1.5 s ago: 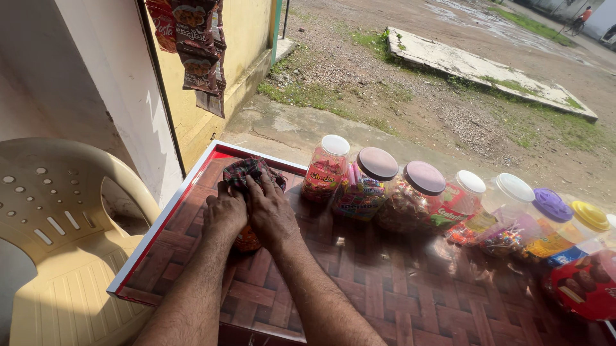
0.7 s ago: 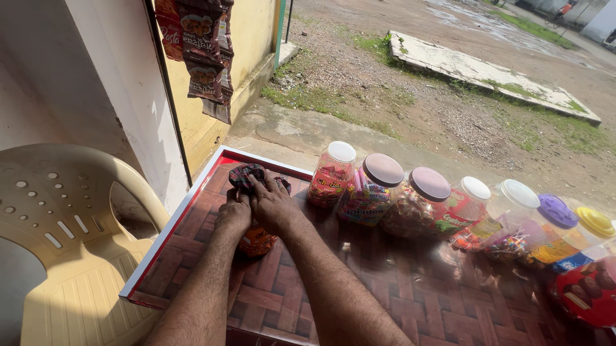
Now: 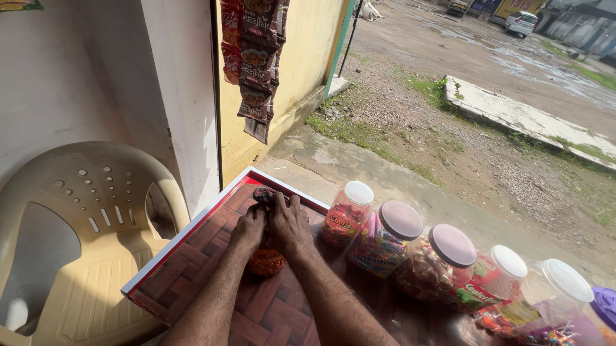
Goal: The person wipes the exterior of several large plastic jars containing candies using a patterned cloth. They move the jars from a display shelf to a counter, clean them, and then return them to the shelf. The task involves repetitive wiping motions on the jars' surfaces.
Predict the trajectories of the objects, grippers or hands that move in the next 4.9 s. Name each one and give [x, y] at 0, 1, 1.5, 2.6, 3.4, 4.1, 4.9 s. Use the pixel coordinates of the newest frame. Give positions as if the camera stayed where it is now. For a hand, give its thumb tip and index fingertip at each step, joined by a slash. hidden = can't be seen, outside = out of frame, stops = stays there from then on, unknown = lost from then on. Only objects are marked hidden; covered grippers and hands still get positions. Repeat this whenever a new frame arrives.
dark plaid cloth: [266, 198] [282, 184] [282, 190] [287, 192] [306, 197] [309, 193] [315, 184]
orange Cherio candy jar: [266, 252] [286, 243] [281, 244] [279, 246] [289, 247] [289, 238] [295, 230]
left hand: [263, 205]/[259, 205] [279, 186]/[279, 192] [280, 194]/[277, 194] [276, 193]/[278, 197] [291, 197]/[289, 204] [298, 191]/[292, 193] [300, 187]/[296, 185]
right hand: [267, 214]/[276, 198] [285, 213]/[290, 191] [287, 203]/[293, 188] [285, 209]/[292, 194] [296, 210]/[311, 196] [290, 226]/[311, 197] [308, 212]/[318, 187]

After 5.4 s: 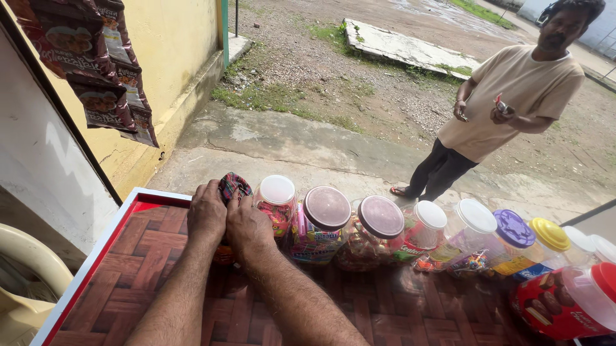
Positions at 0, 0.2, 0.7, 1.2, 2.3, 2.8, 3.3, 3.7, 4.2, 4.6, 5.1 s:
dark plaid cloth: [234, 186] [236, 188] [238, 188] [231, 176] [233, 184] [230, 196] [236, 184] [245, 198] [240, 216] [234, 339] [247, 334]
orange Cherio candy jar: [224, 246] [224, 245] [225, 244] [231, 235] [224, 239] [228, 233] [228, 237] [221, 229] [217, 231] [226, 250] [226, 250]
left hand: [218, 188]/[217, 183] [220, 188]/[219, 184] [221, 191]/[218, 187] [223, 190]/[217, 188] [216, 192]/[215, 186] [217, 189]/[218, 187] [233, 207]/[215, 186] [218, 195]/[202, 190] [207, 215]/[194, 209] [212, 282]/[215, 274] outside
right hand: [233, 224]/[239, 193] [237, 218]/[240, 191] [239, 220]/[242, 193] [232, 193]/[243, 178] [229, 208]/[232, 199] [228, 204]/[241, 209] [244, 159]/[238, 168] [233, 231]/[240, 219] [234, 253]/[255, 210] [221, 305]/[234, 272] outside

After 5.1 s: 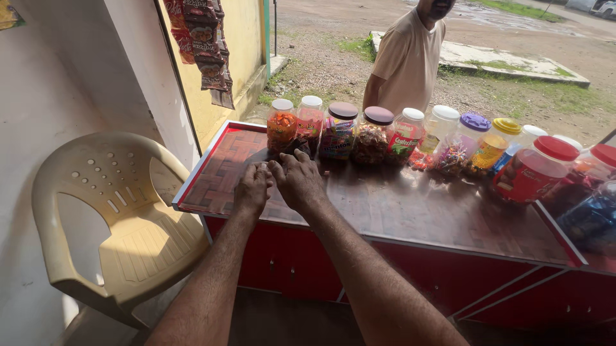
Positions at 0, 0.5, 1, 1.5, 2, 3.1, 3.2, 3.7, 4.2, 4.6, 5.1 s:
small blue sachet: hidden hidden hidden hidden hidden hidden hidden outside outside [342, 271] [369, 174]
left hand: [262, 165]/[267, 168] [213, 282]/[215, 264] outside outside unknown
right hand: [272, 161]/[283, 151] [203, 301]/[221, 264] outside unknown

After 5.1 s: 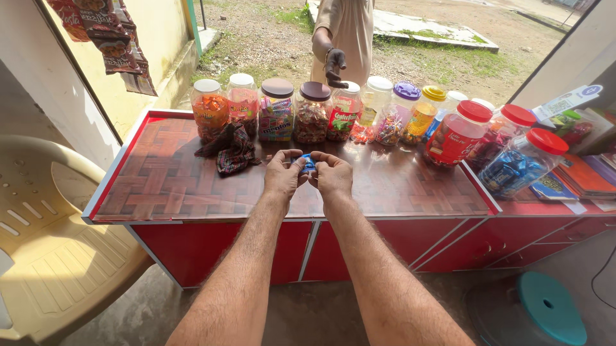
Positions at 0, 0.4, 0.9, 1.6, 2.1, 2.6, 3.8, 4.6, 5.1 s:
dark plaid cloth: [231, 150] [231, 150] [231, 150] [227, 153] [185, 156] [173, 140] [202, 148] [198, 138] [187, 143]
small blue sachet: [306, 164] [307, 120] [304, 90] hidden hidden hidden hidden hidden hidden
left hand: [304, 162]/[300, 157] [303, 124]/[297, 116] [284, 114]/[281, 115] [230, 182]/[223, 169] [192, 180]/[182, 168] [184, 163]/[169, 145] [200, 153]/[195, 140] [202, 145]/[200, 130] [175, 163]/[168, 148]
right hand: [319, 165]/[311, 157] [317, 126]/[315, 122] [306, 98]/[310, 94] [236, 177]/[232, 155] [201, 173]/[197, 164] [178, 154]/[180, 143] [207, 157]/[200, 146] [205, 151]/[202, 142] [179, 161]/[180, 142]

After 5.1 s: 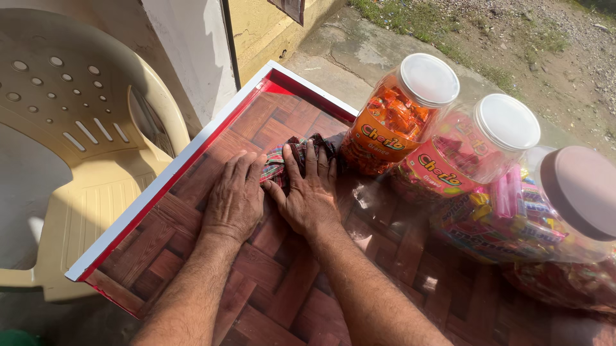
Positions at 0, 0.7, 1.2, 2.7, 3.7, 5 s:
dark plaid cloth: [294, 161] [246, 142] [161, 269] hidden hidden hidden
left hand: [259, 182]/[260, 152] [216, 193]/[210, 149] [141, 244]/[144, 242] unknown
right hand: [266, 182]/[286, 144] [222, 185]/[212, 157] [146, 272]/[155, 261] unknown

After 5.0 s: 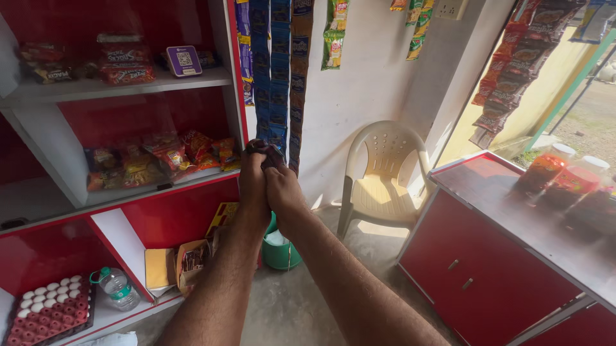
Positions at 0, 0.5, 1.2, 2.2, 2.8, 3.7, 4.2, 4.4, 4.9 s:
dark plaid cloth: [267, 154] [119, 168] outside outside outside outside outside stops
left hand: [260, 150]/[270, 149] [114, 173]/[131, 170] outside outside outside outside outside outside/[1, 56] outside
right hand: [271, 169]/[263, 165] [126, 172]/[123, 178] outside outside outside outside outside outside outside

